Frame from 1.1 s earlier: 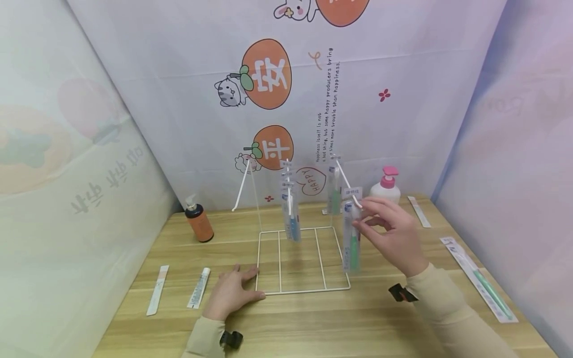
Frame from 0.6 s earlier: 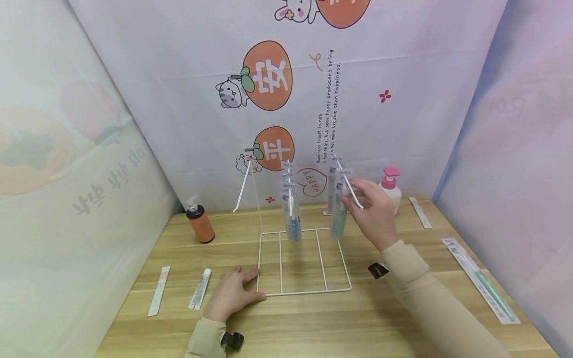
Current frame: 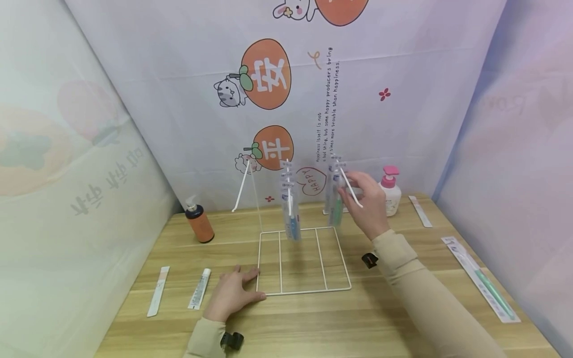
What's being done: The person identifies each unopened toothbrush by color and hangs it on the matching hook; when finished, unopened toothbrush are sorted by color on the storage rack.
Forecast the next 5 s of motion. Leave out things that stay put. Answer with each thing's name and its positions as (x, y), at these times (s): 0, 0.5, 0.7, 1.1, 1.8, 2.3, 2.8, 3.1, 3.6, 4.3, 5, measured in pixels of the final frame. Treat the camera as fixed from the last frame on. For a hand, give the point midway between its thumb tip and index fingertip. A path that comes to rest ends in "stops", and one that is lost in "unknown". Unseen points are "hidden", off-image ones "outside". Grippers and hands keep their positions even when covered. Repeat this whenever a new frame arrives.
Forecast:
packaged green toothbrush: (480, 278) (480, 278) (480, 278) (480, 278) (480, 278) (480, 278) (478, 277) (479, 274) (480, 275) (471, 271) (414, 247)
right hand: (347, 182) (348, 181) (348, 181) (368, 188) (452, 227) (463, 252) (465, 251) (468, 250) (463, 248) (456, 240) (403, 218)

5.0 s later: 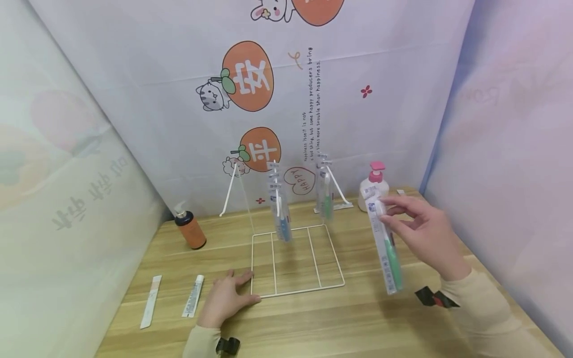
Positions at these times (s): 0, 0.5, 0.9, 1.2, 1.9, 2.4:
packaged green toothbrush: (384, 240) (356, 240) (345, 232) (337, 218) (326, 202) (325, 201)
right hand: (387, 212) (366, 223) (353, 218) (345, 204) (338, 190) (337, 189)

